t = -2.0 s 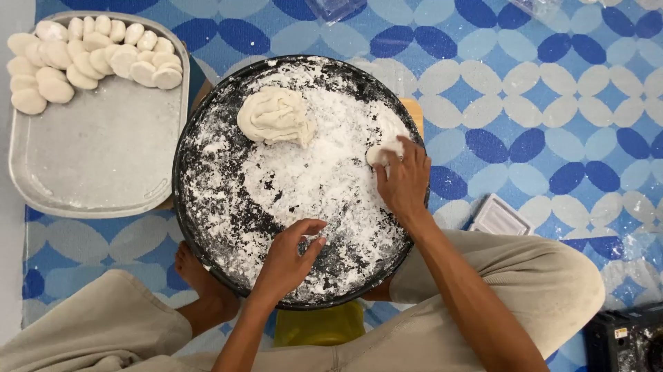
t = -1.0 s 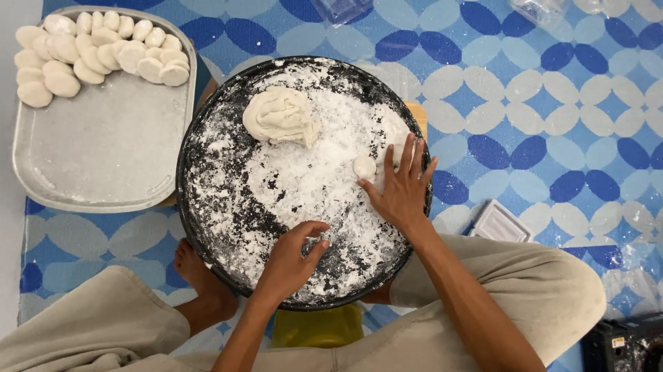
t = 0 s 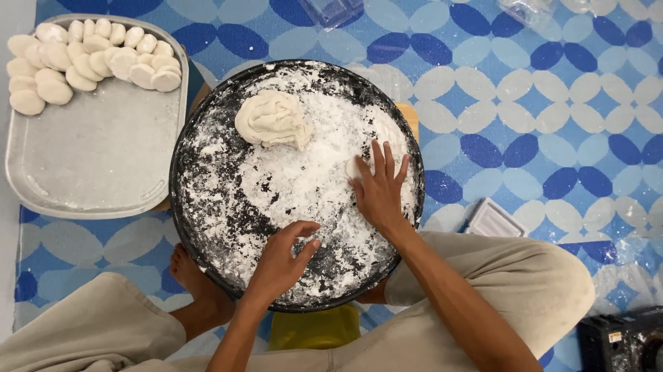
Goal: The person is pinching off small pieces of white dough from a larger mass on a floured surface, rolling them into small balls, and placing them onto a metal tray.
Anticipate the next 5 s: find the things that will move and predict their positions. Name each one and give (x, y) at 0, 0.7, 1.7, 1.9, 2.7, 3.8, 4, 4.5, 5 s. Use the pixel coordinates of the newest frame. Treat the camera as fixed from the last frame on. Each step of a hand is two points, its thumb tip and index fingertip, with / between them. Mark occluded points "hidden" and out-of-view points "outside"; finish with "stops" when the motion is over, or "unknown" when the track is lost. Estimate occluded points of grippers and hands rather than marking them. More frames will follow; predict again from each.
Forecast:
small white dough disc: (355, 167) (354, 172) (355, 172) (353, 170) (355, 173) (351, 174) (349, 172) (341, 175) (331, 178)
left hand: (314, 244)/(318, 230) (314, 243)/(319, 227) (316, 244)/(319, 228) (317, 244)/(320, 229) (319, 244)/(322, 229) (318, 243)/(321, 229) (317, 244)/(319, 229) (306, 248)/(311, 231) (295, 253)/(300, 236)
right hand: (351, 180)/(356, 158) (335, 199)/(337, 167) (335, 186)/(345, 173) (335, 193)/(357, 153) (332, 206)/(348, 165) (332, 203)/(338, 164) (345, 182)/(356, 158) (345, 180)/(340, 171) (328, 180)/(323, 167)

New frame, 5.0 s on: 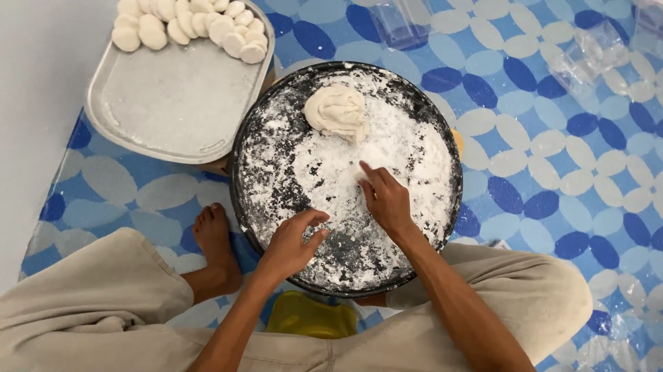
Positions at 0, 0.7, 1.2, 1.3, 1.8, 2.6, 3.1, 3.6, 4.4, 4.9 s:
small white dough disc: (365, 176) (313, 205) (326, 215) (325, 220) (333, 215) (223, 118) (121, 23) (118, 29) (136, 26) (191, 27)
left hand: (323, 232)/(328, 219) (319, 198)/(320, 197) (329, 205)/(339, 208) (333, 206)/(344, 211) (340, 221)/(349, 214) (265, 120)/(259, 121) (190, 51)/(182, 44) (185, 57)/(175, 52) (192, 68)/(177, 47) (341, 165)/(371, 110)
right hand: (362, 177)/(361, 164) (326, 215)/(329, 183) (322, 229)/(322, 186) (322, 232)/(319, 193) (328, 221)/(326, 188) (268, 129)/(275, 126) (196, 35)/(185, 28) (178, 30)/(173, 38) (348, 102)/(347, 79) (360, 160)/(376, 130)

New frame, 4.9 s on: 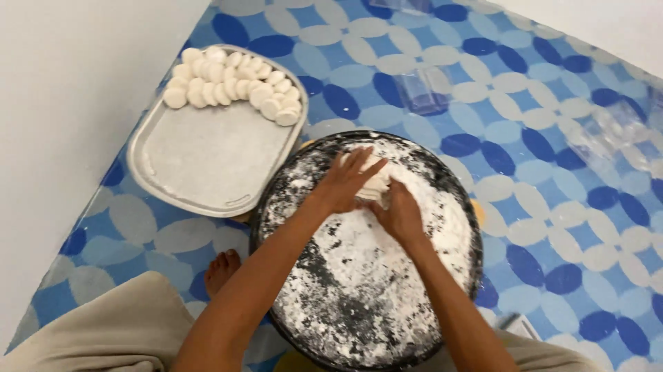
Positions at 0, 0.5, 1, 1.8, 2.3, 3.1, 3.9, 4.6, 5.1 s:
small white dough piece: hidden hidden hidden hidden (374, 229) (402, 239) (391, 245) (377, 266) (413, 246)
left hand: (353, 209)/(385, 159) (371, 193)/(384, 156) (373, 193)/(383, 157) (366, 187)/(383, 154) (365, 183)/(380, 147) (410, 260)/(400, 200) (398, 267)/(398, 228) (373, 262)/(378, 267) (388, 246)/(405, 260)
right hand: (371, 206)/(389, 178) (383, 189)/(388, 178) (387, 200)/(386, 176) (388, 199)/(389, 194) (372, 238)/(370, 228) (416, 213)/(397, 207) (412, 226)/(375, 209) (349, 276)/(361, 226) (416, 223)/(395, 240)

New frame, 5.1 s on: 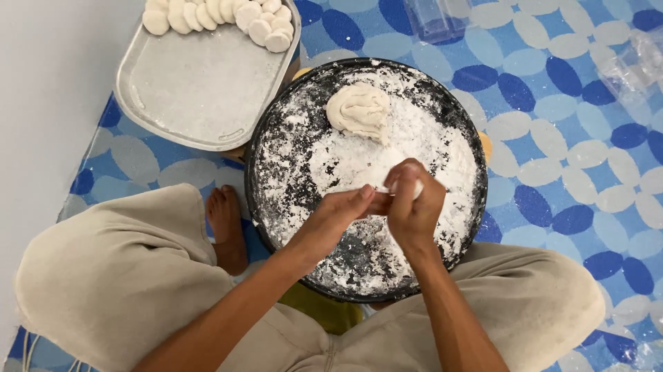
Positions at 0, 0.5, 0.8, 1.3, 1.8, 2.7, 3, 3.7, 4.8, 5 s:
small white dough piece: (404, 189) (406, 194) (376, 188) (378, 208) (374, 199) (367, 213) (382, 200) (377, 216) (373, 211) (371, 203)
left hand: (375, 187)/(397, 204) (385, 215)/(385, 159) (388, 201)/(386, 176) (381, 206)/(379, 176) (383, 220)/(386, 205) (374, 225)/(378, 225) (377, 203)/(390, 207) (365, 208)/(374, 225) (376, 223)/(376, 205) (375, 211)/(377, 189)
right hand: (409, 166)/(388, 185) (399, 175)/(411, 139) (421, 184)/(385, 128) (349, 207)/(377, 143) (368, 189)/(362, 144) (366, 209)/(345, 161) (385, 184)/(349, 152) (350, 213)/(337, 164) (345, 210)/(354, 160) (359, 199)/(361, 151)

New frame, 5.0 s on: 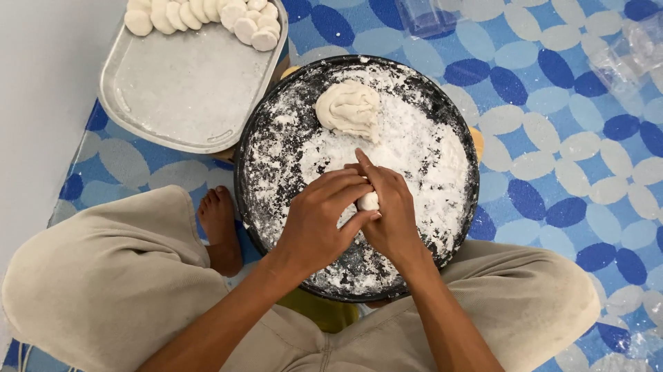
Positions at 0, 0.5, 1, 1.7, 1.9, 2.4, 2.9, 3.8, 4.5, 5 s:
small white dough piece: (368, 202) (361, 200) (378, 214) (370, 213) (370, 213) (367, 213) (365, 192) (402, 225) (372, 225) (351, 224)
left hand: (372, 210)/(373, 188) (366, 207)/(369, 189) (372, 229)/(375, 215) (367, 221)/(376, 210) (366, 210)/(370, 229) (370, 216)/(357, 237) (372, 202)/(374, 182) (417, 249)/(405, 172) (411, 217)/(357, 149) (352, 189)/(339, 141)
right hand: (356, 198)/(357, 150) (344, 207)/(340, 208) (336, 207)/(352, 154) (346, 206)/(354, 153) (348, 205)/(350, 154) (339, 214)/(342, 171) (380, 180)/(348, 141) (453, 189)/(415, 140) (443, 224)/(396, 157) (392, 245)/(354, 186)

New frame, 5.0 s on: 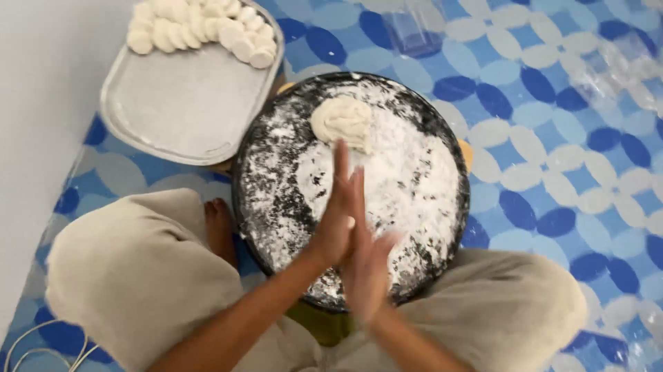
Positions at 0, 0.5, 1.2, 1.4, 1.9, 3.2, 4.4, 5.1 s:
small white dough piece: (350, 222) (354, 210) (387, 192) (356, 184) (354, 187) (373, 206) hidden hidden
left hand: (352, 188)/(339, 144) (334, 167)/(343, 124) (410, 197)/(386, 155) (361, 168)/(375, 162) (369, 199)/(374, 190) (376, 216)/(364, 153) (361, 190)/(351, 125) (349, 181)/(342, 128)
right hand: (390, 240)/(353, 186) (392, 242)/(373, 172) (450, 165)/(415, 135) (427, 167)/(388, 129) (338, 229)/(346, 167) (424, 188)/(389, 120) (439, 213)/(390, 153) (393, 232)/(359, 199)

